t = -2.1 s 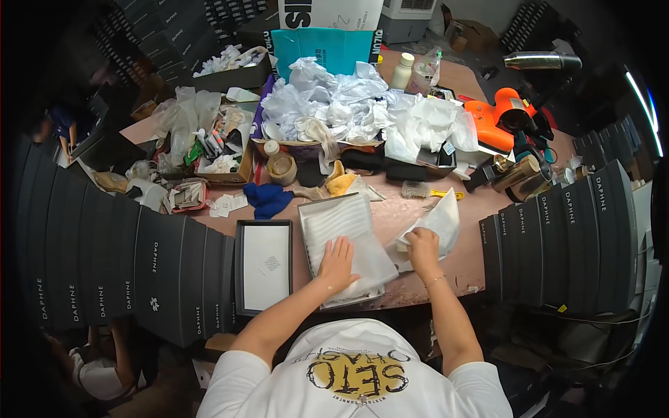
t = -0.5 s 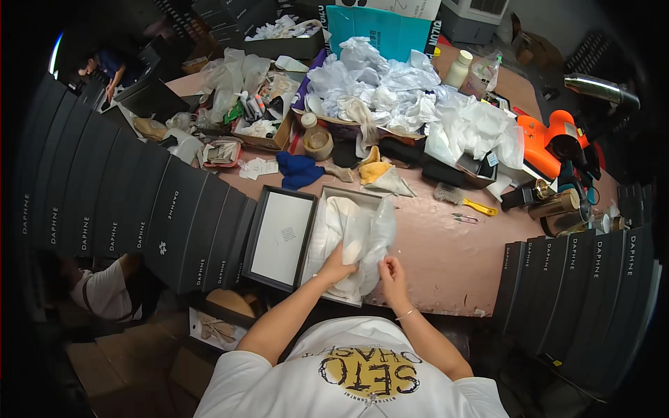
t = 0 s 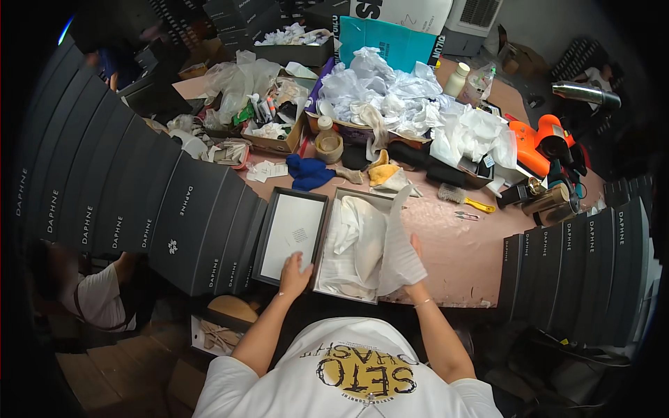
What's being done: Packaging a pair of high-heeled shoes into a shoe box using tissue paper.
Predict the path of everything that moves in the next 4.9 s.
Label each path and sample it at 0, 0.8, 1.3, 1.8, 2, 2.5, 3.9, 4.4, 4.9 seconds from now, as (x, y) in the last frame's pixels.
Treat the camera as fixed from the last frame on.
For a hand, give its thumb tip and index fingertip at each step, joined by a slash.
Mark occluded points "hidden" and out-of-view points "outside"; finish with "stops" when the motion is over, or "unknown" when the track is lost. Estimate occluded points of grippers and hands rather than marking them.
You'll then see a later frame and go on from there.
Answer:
dark grey shoe box base: (353, 246) (356, 252) (351, 250) (526, 235) (649, 270) (647, 257) stops
dark grey DAPHNE box lid: (292, 238) (377, 257) (352, 246) (533, 232) hidden hidden hidden hidden hidden
white ribbed packing sheet: (399, 246) (337, 231) hidden hidden hidden hidden hidden hidden hidden
dark grey DAPHNE box lid: (183, 222) (183, 222) (183, 222) (183, 222) (183, 222) (183, 222) (346, 243) (294, 241) (294, 241)
white ribbed packing sheet: hidden hidden hidden hidden hidden hidden (387, 246) (380, 240) (328, 239)
left hand: (310, 267)/(301, 253) (335, 276)/(329, 253) (318, 260)/(320, 258) (472, 251)/(489, 246) (613, 352)/(630, 307) (242, 236)/(232, 220) (323, 247)/(309, 220) (400, 324)/(412, 309) (358, 254)/(354, 235)
right hand: (392, 257)/(410, 236) (404, 259)/(401, 263) (372, 251)/(378, 254) (492, 363)/(557, 327) unknown

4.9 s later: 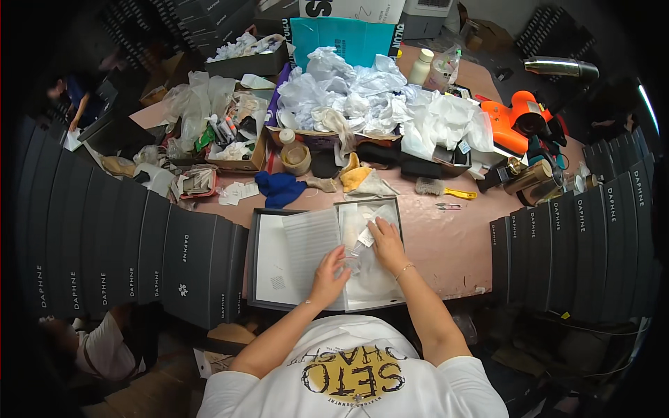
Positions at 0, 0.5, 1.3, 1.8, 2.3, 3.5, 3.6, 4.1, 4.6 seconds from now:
dark grey shoe box base: (369, 252) (369, 252) (369, 252) (369, 252) (369, 252) (354, 250) stops
white ribbed packing sheet: (311, 254) (311, 256) (311, 256) (311, 256) (316, 243) (355, 256) (358, 255) stops
cream high-heeled shoe: (358, 251) (360, 245) (445, 242) (439, 253) stops
cream high-heeled shoe: hidden (371, 235) (371, 235) (371, 235) (371, 235) (371, 235) (371, 235) (346, 267) (330, 253)
white translucent shoe bag: (358, 251) (360, 245) (445, 242) (439, 251) stops
white translucent shoe bag: hidden (374, 238) (374, 238) (374, 238) (384, 248) (360, 246) (360, 246) (361, 262) (338, 248)
white and blue paper tag: (368, 234) (344, 263) (354, 256) (357, 254) hidden (341, 257) (341, 257) hidden hidden
small white and blue sachet: hidden (333, 275) (345, 308) (345, 308) (345, 308) (345, 308) (345, 308) hidden hidden
left hand: (345, 264)/(338, 245) (337, 258)/(336, 249) (345, 257)/(343, 246) (349, 264)/(347, 247) (358, 275)/(358, 270) (330, 258)/(322, 241) (329, 258)/(316, 241) (330, 258)/(343, 255) (337, 243)/(338, 234)
right hand: (375, 242)/(370, 225) (367, 284)/(372, 270) (446, 257)/(444, 251) (368, 277)/(365, 258) (418, 258)/(418, 251) (388, 239)/(387, 237) (384, 237)/(391, 224) (356, 237)/(357, 232) (375, 272)/(373, 259)

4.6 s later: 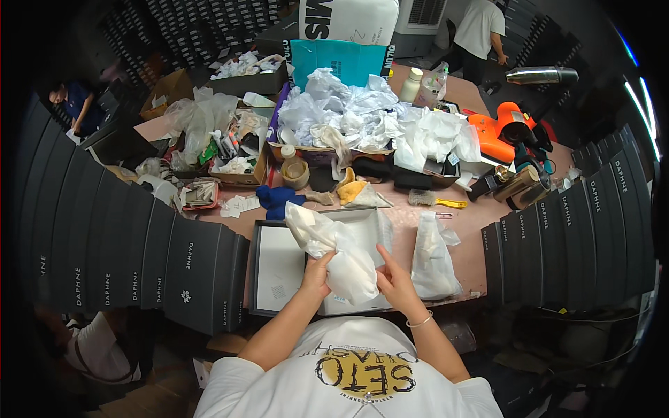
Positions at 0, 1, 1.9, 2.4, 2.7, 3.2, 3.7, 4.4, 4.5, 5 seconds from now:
cream high-heeled shoe: (332, 251) (365, 248) (433, 255) (354, 282) (305, 273) (331, 265) (316, 265) (321, 278) (342, 280) (351, 296)
white translucent shoe bag: (337, 256) (357, 256) (355, 271) (349, 248) stops
white foam toe insert: hidden hidden hidden hidden hidden hidden (319, 258) (364, 243) stops
crumpled tissue wad: hidden hidden (432, 265) (357, 268) (316, 268) (328, 266) (338, 265) (354, 263) stops
left hand: (336, 251)/(336, 243) (339, 271)/(327, 249) (357, 246)/(364, 249) (325, 271)/(350, 276) (297, 270)/(318, 273) (312, 267)/(325, 265) (295, 261)/(324, 265) (298, 268)/(315, 267) (304, 270)/(321, 264) (307, 250)/(316, 250)
right hand: (373, 275)/(370, 264) (370, 281)/(362, 273) (435, 263)/(434, 254) (349, 282)/(346, 272) (345, 277)/(344, 267) (338, 274)/(334, 266) (356, 268)/(355, 265) (341, 272)/(343, 257) (318, 279)/(320, 274) (303, 279)/(310, 270)

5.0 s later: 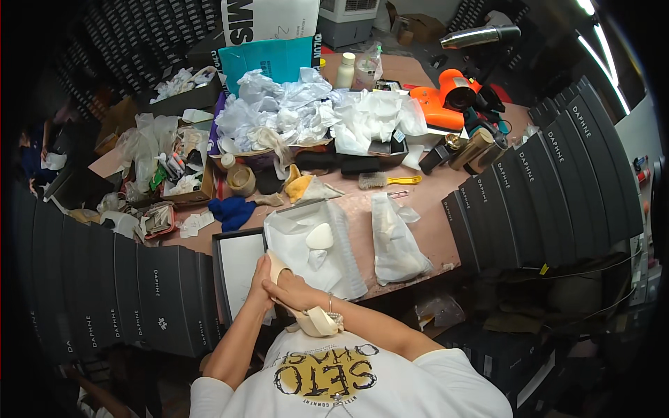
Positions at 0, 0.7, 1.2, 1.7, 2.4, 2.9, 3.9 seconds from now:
cream high-heeled shoe: (295, 295) (272, 288) (267, 297) (267, 293) (247, 300) (257, 286) (262, 294)
white foam toe insert: (320, 236) (320, 236) (318, 236) (289, 278) (281, 285) (295, 282) (281, 279)
left hand: (266, 254)/(275, 252) (264, 263)/(281, 260) (266, 273)/(288, 267) (275, 285)/(292, 278) (278, 290)/(290, 289) (288, 274)/(298, 271) (272, 285)/(289, 284)
right hand: (264, 283)/(273, 272) (273, 300)/(275, 281) (322, 245)/(322, 235) (294, 292)/(297, 287) (323, 241)/(314, 231) (314, 287)/(298, 272) (318, 266)/(309, 245)

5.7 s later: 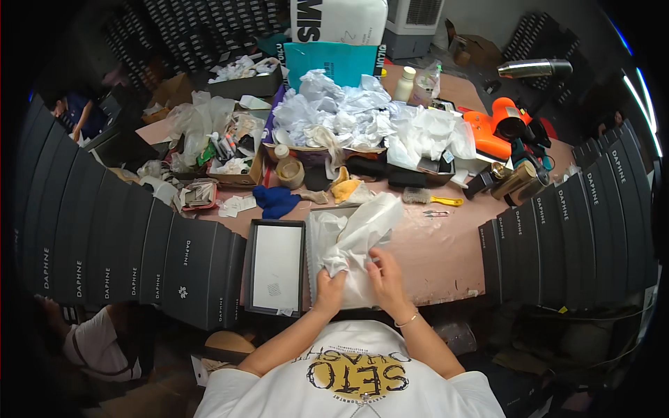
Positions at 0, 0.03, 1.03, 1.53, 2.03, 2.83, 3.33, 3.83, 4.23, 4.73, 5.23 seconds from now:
cream high-heeled shoe: (361, 235) (357, 236) (324, 261) (364, 225) (316, 303) (324, 288) (326, 289) (317, 285) (321, 284) (318, 289) (328, 286)
white translucent shoe bag: (359, 240) (354, 243) (314, 264) (298, 223) (268, 264) stops
crumpled tissue wad: hidden hidden hidden (370, 242) (341, 296) hidden hidden hidden hidden hidden hidden
white foam toe insert: hidden hidden hidden hidden hidden (320, 276) (334, 269) (349, 262) stops
left hand: (348, 269)/(346, 261) (335, 262)/(339, 260) (264, 239)/(279, 241) (270, 235)/(266, 231) (338, 268)/(353, 277) (303, 271)/(327, 271) (303, 271)/(328, 269) (293, 270)/(320, 272) (298, 265)/(322, 265) (302, 237)/(306, 237) (308, 258)/(319, 255)
right hand: (369, 266)/(377, 249) (366, 263)/(374, 243) (359, 267)/(367, 245) (379, 241)/(390, 236) (339, 284)/(334, 255) (327, 285)/(328, 281) (320, 275)/(319, 267) (355, 268)/(360, 265) (295, 270)/(310, 270) (289, 282)/(300, 260) (322, 290)/(313, 267)

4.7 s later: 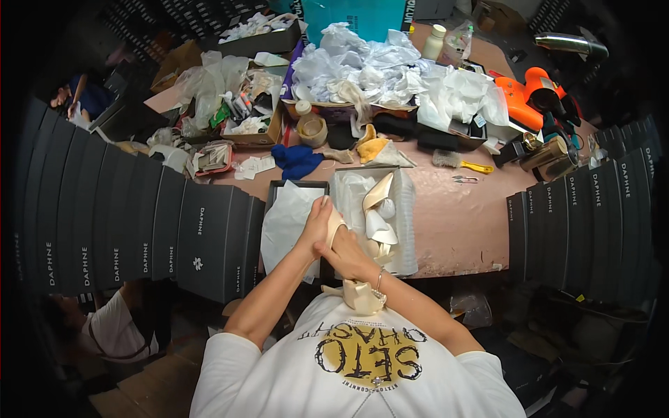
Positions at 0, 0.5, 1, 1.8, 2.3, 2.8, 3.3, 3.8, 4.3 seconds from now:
cream high-heeled shoe: (345, 256) (357, 253) (348, 265) (351, 252) (343, 258) (347, 255) (355, 250) (358, 257) (340, 258)
white foam toe insert: (378, 227) (378, 227) (378, 223) (351, 249) (342, 249) hidden hidden hidden hidden
left hand: (329, 199)/(333, 198) (336, 222)/(346, 218) (327, 239)/(355, 243) (347, 241)/(350, 234) (340, 248)/(350, 244) (346, 239)/(353, 236) (334, 230)/(357, 228) (354, 242)/(350, 232) (332, 242)/(333, 240)
right hand: (314, 248)/(325, 224) (352, 259)/(340, 232) (388, 238)/(389, 235) (360, 260)/(361, 247) (381, 210)/(384, 198) (393, 240)/(394, 216) (363, 247)/(349, 218) (353, 234)/(348, 201) (382, 224)/(380, 206)

